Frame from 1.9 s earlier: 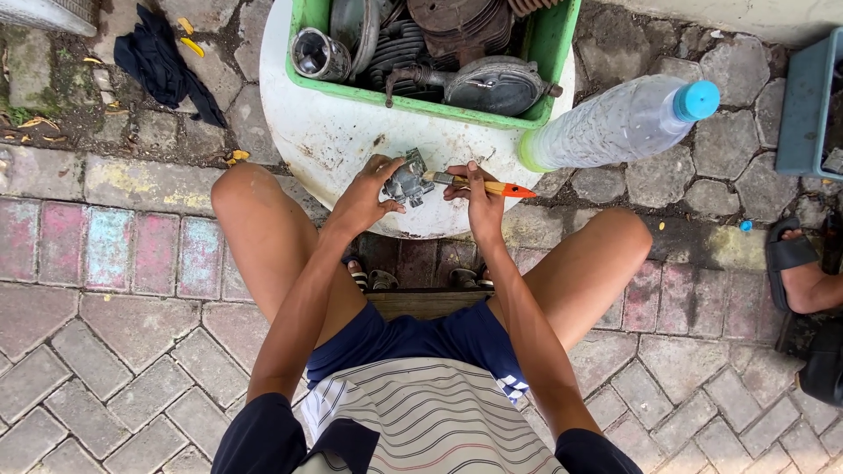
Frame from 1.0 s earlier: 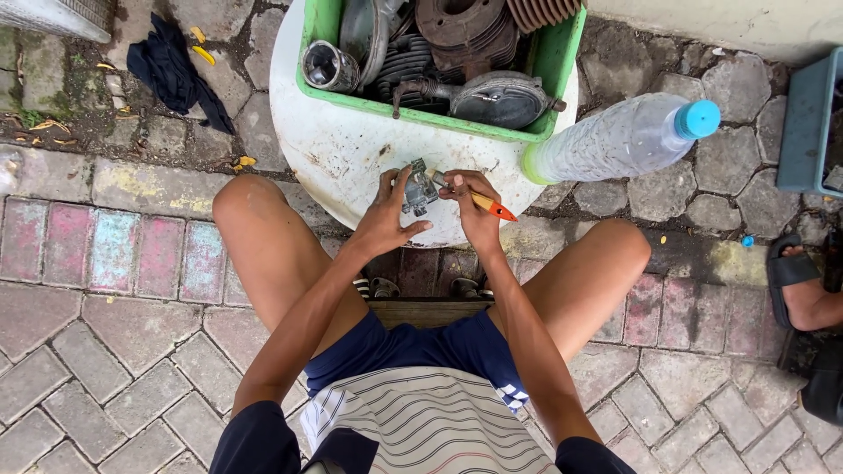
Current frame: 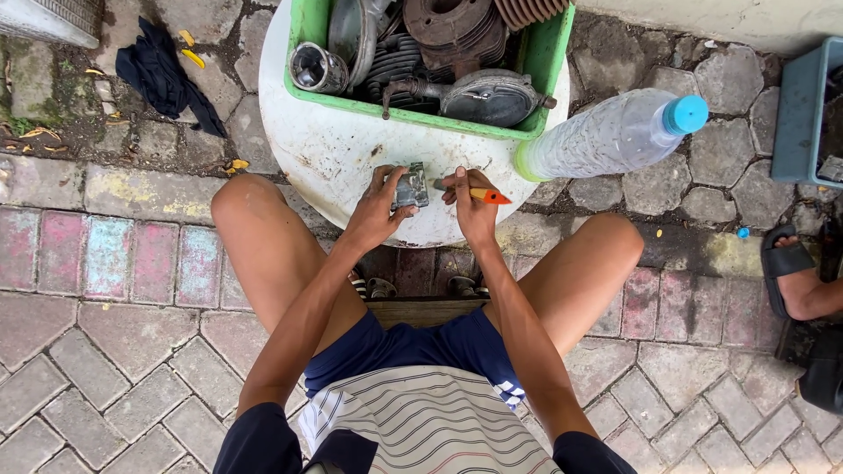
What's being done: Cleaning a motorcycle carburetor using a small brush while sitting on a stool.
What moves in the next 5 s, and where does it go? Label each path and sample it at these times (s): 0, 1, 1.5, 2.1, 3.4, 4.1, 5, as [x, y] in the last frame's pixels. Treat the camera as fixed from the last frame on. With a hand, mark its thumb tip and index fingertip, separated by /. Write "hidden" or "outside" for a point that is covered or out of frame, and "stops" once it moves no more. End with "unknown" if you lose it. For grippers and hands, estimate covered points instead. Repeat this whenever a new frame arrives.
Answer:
small brush with orange-tipped handle: [472, 192] [467, 198] [466, 202] [453, 215] [456, 206] [459, 201] [466, 197]
right hand: [459, 170]/[442, 183] [448, 176]/[437, 190] [444, 182]/[433, 190] [423, 200]/[420, 203] [431, 191]/[430, 198] [434, 184]/[430, 192] [444, 180]/[437, 181]

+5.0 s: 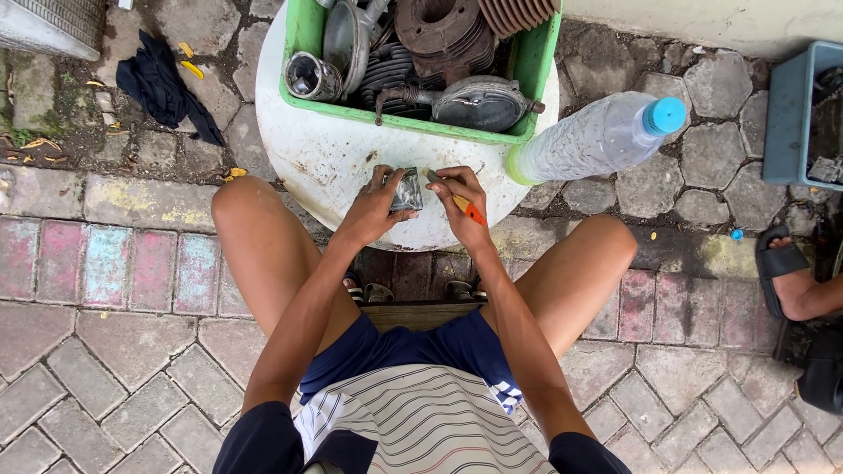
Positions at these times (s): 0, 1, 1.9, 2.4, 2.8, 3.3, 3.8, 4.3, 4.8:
left hand: [417, 211]/[404, 172] [411, 213]/[395, 174] [423, 191]/[407, 174] [416, 186]/[405, 176] [414, 180]/[406, 175] [412, 179]/[406, 176] [406, 176]/[406, 174] [406, 179]/[407, 172] [391, 180]/[407, 175]
right hand: [435, 183]/[428, 184] [460, 174]/[441, 177] [464, 175]/[437, 180] [471, 180]/[445, 178] [463, 185]/[444, 188] [457, 185]/[442, 185] [457, 184]/[442, 183] [459, 184]/[438, 188] [451, 186]/[432, 192]

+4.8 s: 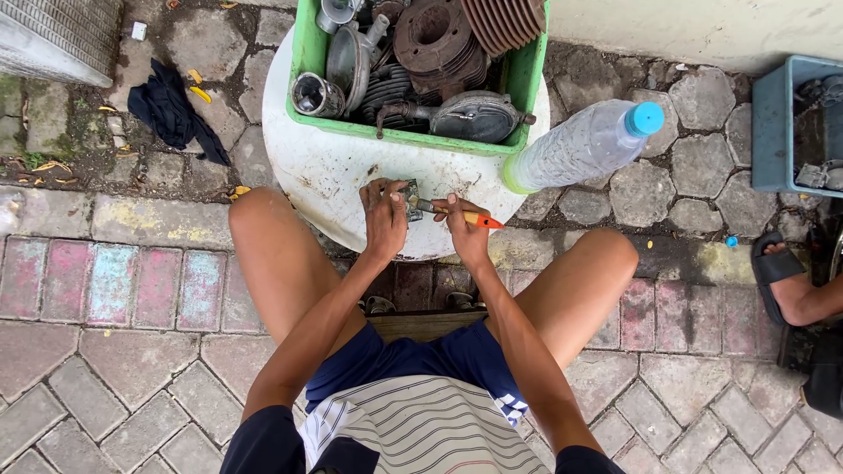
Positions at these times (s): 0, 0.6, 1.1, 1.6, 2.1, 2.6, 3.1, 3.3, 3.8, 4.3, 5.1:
small brush with orange-tipped handle: [458, 213] [459, 211] [459, 204] [457, 197] [458, 198] [462, 201] [460, 211] [456, 212] [454, 217] [437, 244] [418, 257]
right hand: [449, 194]/[431, 201] [450, 192]/[432, 199] [455, 186]/[432, 192] [450, 182]/[434, 188] [451, 182]/[437, 185] [459, 182]/[439, 191] [448, 190]/[430, 207] [447, 193]/[428, 208] [447, 199]/[427, 215] [425, 225]/[418, 237] [404, 244]/[403, 245]

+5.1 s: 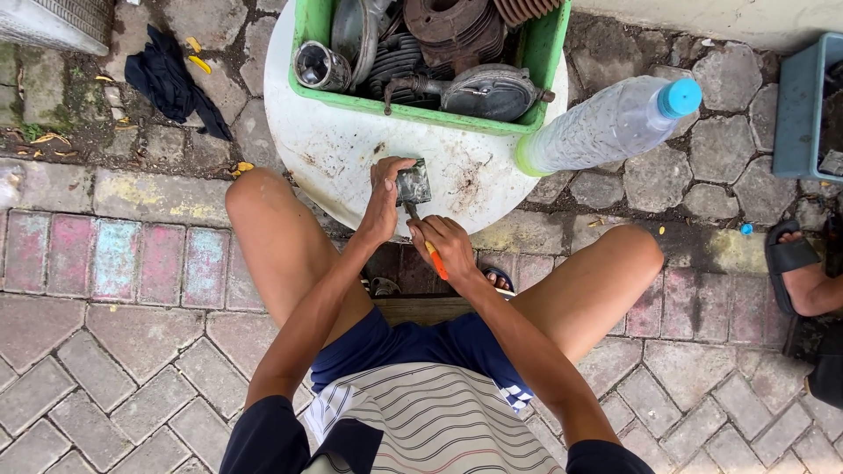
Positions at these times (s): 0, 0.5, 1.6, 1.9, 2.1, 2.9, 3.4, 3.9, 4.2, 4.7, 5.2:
small brush with orange-tipped handle: [427, 242] [447, 226] [453, 231] [446, 237] [448, 243] [470, 218] [466, 213] [470, 209] [466, 210] [468, 206] [472, 202]
left hand: [388, 179]/[415, 158] [386, 179]/[415, 159] [410, 177]/[414, 164] [418, 182]/[414, 164] [426, 190]/[414, 164] [430, 199]/[419, 158] [432, 202]/[416, 160] [438, 183]/[412, 161] [431, 213]/[403, 155] [428, 210]/[433, 173] [438, 182]/[438, 151]
right hand: [412, 228]/[411, 229] [441, 209]/[426, 216] [441, 215]/[430, 212] [433, 226]/[424, 220] [435, 232]/[429, 225] [462, 199]/[444, 201] [460, 193]/[440, 196] [466, 191]/[445, 189] [462, 195]/[444, 198] [467, 192]/[454, 188] [471, 188]/[456, 185]

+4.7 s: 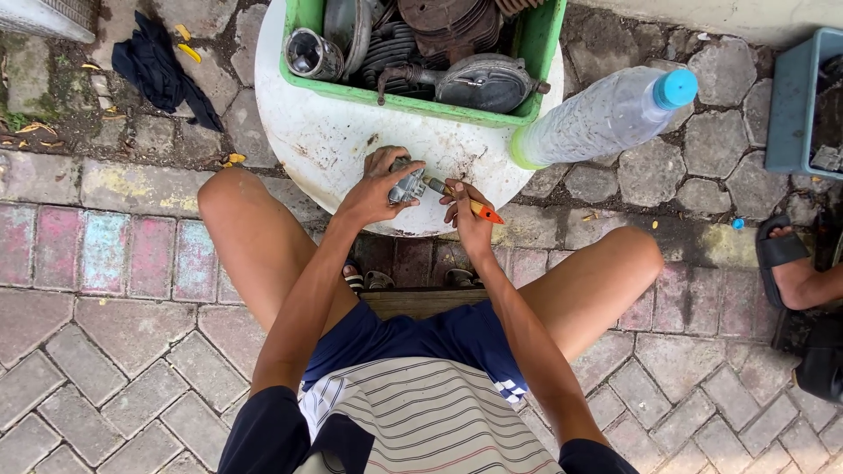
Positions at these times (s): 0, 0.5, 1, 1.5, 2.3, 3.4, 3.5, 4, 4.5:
small gray metal carburetor: [406, 182] [410, 162] [396, 154] [410, 160] [426, 161] [434, 173] stops
small brush with orange-tipped handle: [461, 199] [465, 195] [467, 185] [445, 192] [463, 192] [455, 209] [468, 198] [470, 204] [464, 193]
left hand: [421, 203]/[426, 166] [430, 175]/[430, 143] [398, 146]/[400, 124] [424, 163]/[424, 136] [441, 154]/[441, 138] [425, 159]/[449, 149] [426, 158]/[450, 149] [425, 157]/[452, 146] [417, 147]/[452, 146]
right hand: [460, 185]/[447, 181] [464, 181]/[449, 178] [468, 170]/[448, 167] [425, 177]/[425, 167] [443, 185]/[440, 181] [439, 200]/[444, 200] [449, 189]/[455, 191] [452, 186]/[459, 195] [439, 195]/[453, 188]

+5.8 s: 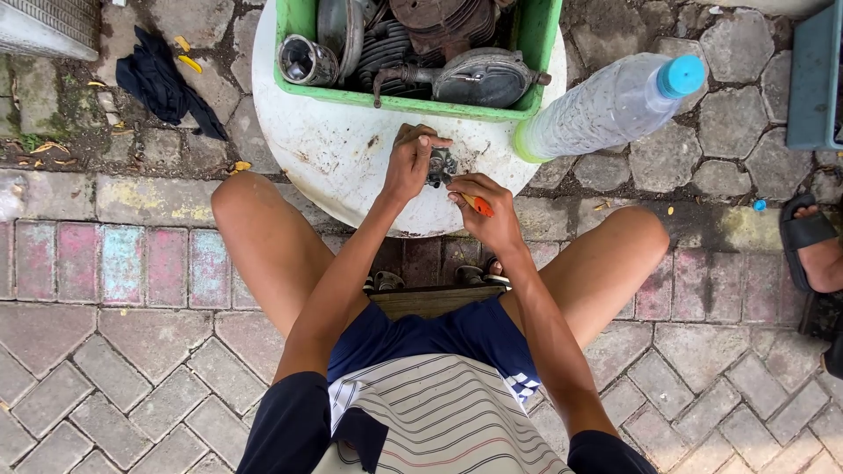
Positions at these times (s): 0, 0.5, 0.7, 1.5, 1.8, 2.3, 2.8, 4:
small gray metal carburetor: [440, 166] [442, 156] [441, 156] [442, 153] [441, 159] [436, 167] [438, 168] [425, 190]
small brush with orange-tipped handle: [469, 198] [470, 199] [473, 196] [475, 195] [479, 197] [487, 185] [491, 186] [472, 184]
left hand: [421, 133]/[453, 136] [426, 119]/[452, 132] [426, 116]/[451, 131] [428, 122]/[448, 137] [424, 123]/[450, 132] [420, 134]/[453, 133] [419, 136]/[451, 138] [420, 192]/[414, 166]
right hand: [451, 195]/[446, 191] [453, 197]/[448, 193] [458, 192]/[453, 189] [457, 191]/[454, 192] [461, 188]/[457, 187] [476, 179]/[473, 180] [479, 176]/[474, 179] [458, 177]/[454, 181]

